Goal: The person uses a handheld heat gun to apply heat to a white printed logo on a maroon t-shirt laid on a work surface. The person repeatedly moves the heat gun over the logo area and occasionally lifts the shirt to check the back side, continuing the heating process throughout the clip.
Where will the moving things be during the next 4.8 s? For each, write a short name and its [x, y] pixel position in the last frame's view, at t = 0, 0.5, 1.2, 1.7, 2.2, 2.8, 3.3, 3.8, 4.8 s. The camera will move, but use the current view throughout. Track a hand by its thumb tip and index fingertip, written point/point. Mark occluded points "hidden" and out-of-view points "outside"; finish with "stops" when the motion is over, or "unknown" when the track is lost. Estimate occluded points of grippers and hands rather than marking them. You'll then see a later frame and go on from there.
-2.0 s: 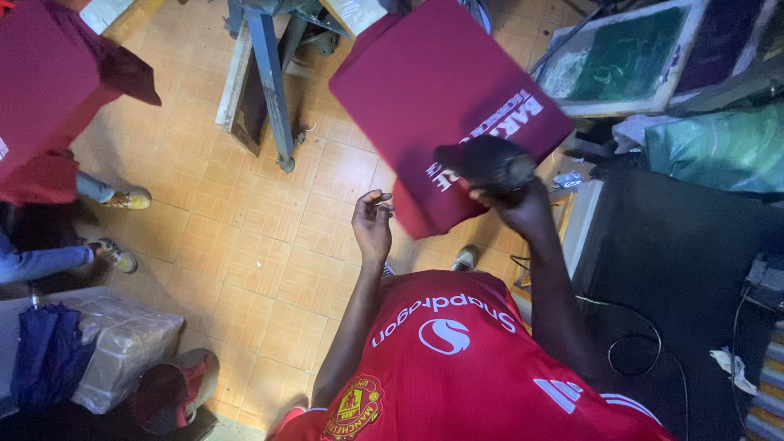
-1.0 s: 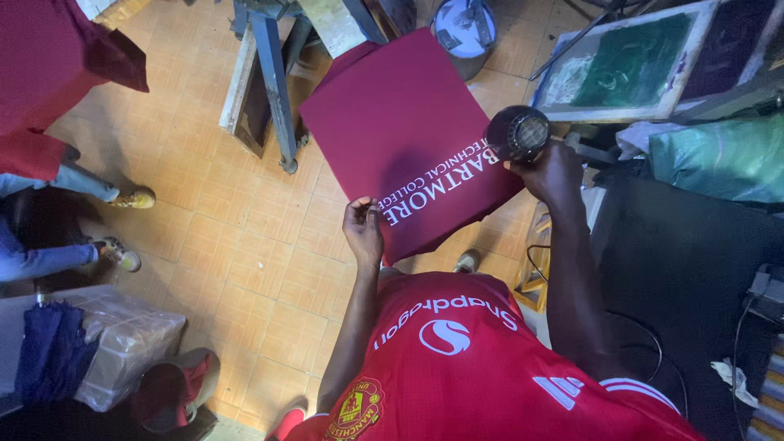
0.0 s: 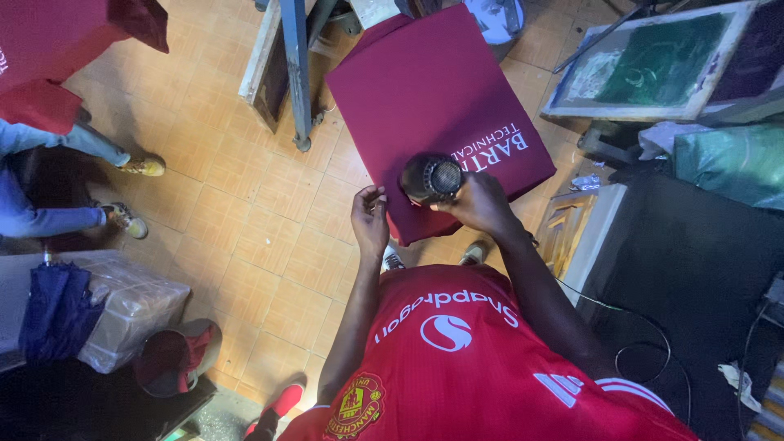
black hair dryer (heat gun): [431, 180] [517, 144] [546, 142] [473, 174] [434, 200] [534, 136] [512, 164] [427, 189] [493, 159]
right hand: [437, 207]/[452, 195] [507, 179]/[527, 174] [539, 176]/[552, 172] [471, 207]/[491, 187] [442, 226]/[458, 215] [522, 171]/[549, 166] [503, 196]/[530, 186] [435, 213]/[454, 205] [489, 186]/[509, 190]

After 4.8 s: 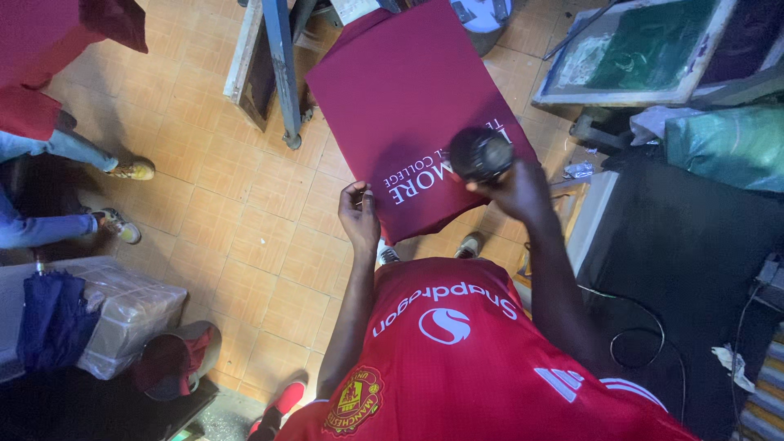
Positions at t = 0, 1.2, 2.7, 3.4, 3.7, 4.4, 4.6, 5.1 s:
black hair dryer (heat gun): [479, 156] [507, 162] [506, 139] [537, 123] [492, 144] [463, 161] [505, 139] [548, 131]
left hand: [368, 193]/[363, 184] [378, 186]/[372, 178] [377, 185]/[376, 181] [381, 185]/[382, 180] [376, 184]/[376, 179] [371, 183]/[370, 180] [378, 184]/[378, 179] [383, 189]/[380, 179]
right hand: [475, 182]/[496, 186] [474, 197]/[479, 191] [498, 172]/[517, 155] [524, 157]/[542, 147] [483, 179]/[508, 155] [458, 199]/[467, 174] [489, 175]/[510, 148] [538, 164]/[555, 157]

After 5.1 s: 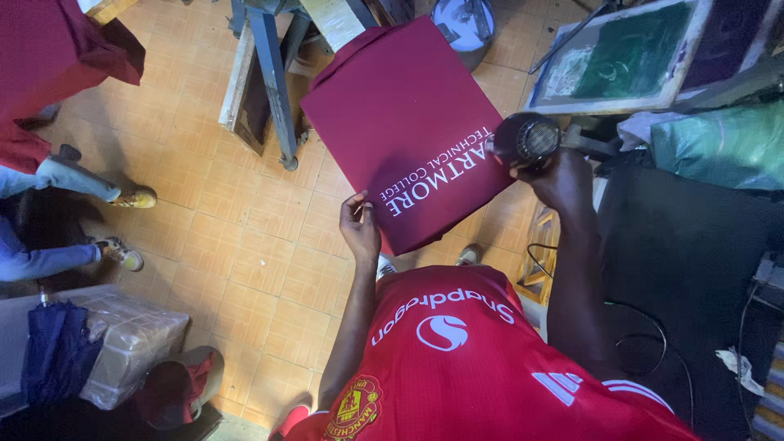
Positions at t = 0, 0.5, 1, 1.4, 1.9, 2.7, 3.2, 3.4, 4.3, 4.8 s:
black hair dryer (heat gun): [524, 141] [467, 181] [406, 208] [421, 197] [446, 193] [492, 162] [533, 149] [523, 138] [501, 164] [525, 144]
left hand: [370, 204]/[366, 195] [359, 213]/[351, 201] [348, 211]/[341, 204] [353, 209]/[346, 202] [355, 206]/[348, 199] [360, 204]/[355, 196] [362, 202]/[355, 195] [363, 202]/[357, 196] [369, 200]/[368, 196] [379, 201]/[378, 196]
right hand: [517, 172]/[534, 165] [462, 214]/[487, 195] [418, 236]/[431, 221] [431, 227]/[446, 214] [453, 225]/[469, 207] [487, 195]/[511, 186] [522, 185]/[539, 174] [513, 169]/[535, 167] [469, 201]/[472, 188] [496, 181]/[510, 170]

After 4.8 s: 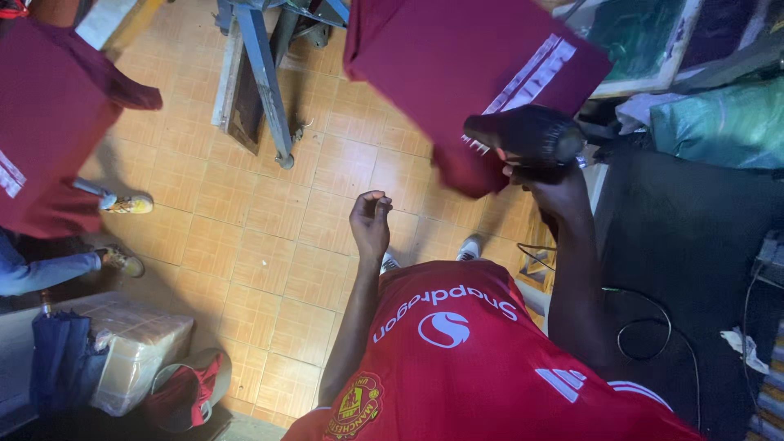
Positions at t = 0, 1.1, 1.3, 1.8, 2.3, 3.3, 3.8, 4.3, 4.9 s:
black hair dryer (heat gun): [530, 137] [479, 147] [502, 132] [524, 122] [434, 178] [534, 128] [474, 176] [411, 213] [514, 139]
left hand: [382, 200]/[381, 195] [370, 204]/[370, 199] [374, 203]/[373, 198] [375, 205]/[374, 199] [365, 207]/[364, 202] [371, 214]/[372, 207] [365, 220]/[368, 217] [356, 226]/[358, 224] [366, 225]/[368, 222]
right hand: [502, 176]/[515, 164] [479, 188]/[494, 164] [496, 168]/[518, 164] [511, 151]/[525, 155] [437, 209]/[455, 193] [524, 162]/[544, 156] [466, 205]/[492, 198] [423, 237]/[437, 225] [498, 179]/[520, 171]

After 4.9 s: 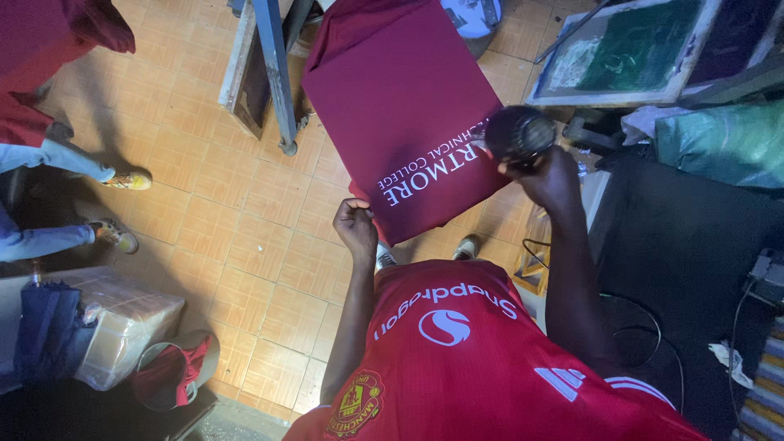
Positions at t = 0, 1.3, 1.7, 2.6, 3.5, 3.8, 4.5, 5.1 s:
black hair dryer (heat gun): [518, 135] [468, 135] [537, 120] [418, 200] [513, 170] [545, 160] [438, 170] [497, 132]
left hand: [365, 211]/[368, 208] [363, 215]/[365, 212] [371, 212]/[371, 208] [350, 208]/[348, 201] [377, 200]/[377, 195] [392, 193]/[395, 188] [375, 197]/[375, 188] [381, 193]/[383, 184]
right hand: [499, 173]/[522, 167] [461, 171]/[476, 149] [519, 152]/[534, 149] [425, 233]/[439, 216] [478, 200]/[481, 200] [505, 182]/[505, 186] [437, 202]/[454, 184] [486, 166]/[504, 147]

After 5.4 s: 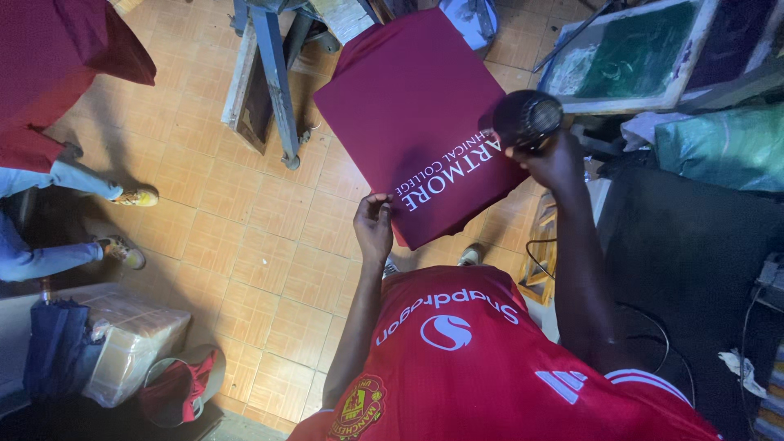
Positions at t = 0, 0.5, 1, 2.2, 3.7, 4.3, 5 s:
black hair dryer (heat gun): [527, 120] [539, 123] [461, 162] [540, 124] [491, 171] [518, 125] [430, 178]
left hand: [385, 206]/[386, 197] [381, 206]/[381, 197] [375, 209]/[375, 199] [386, 205]/[386, 196] [367, 213]/[367, 205] [370, 213]/[369, 204] [363, 215]/[362, 207]
right hand: [513, 153]/[525, 154] [525, 153]/[536, 154] [454, 199]/[473, 174] [529, 156]/[549, 149] [482, 211]/[501, 190] [509, 156]/[529, 143] [431, 213]/[441, 197]

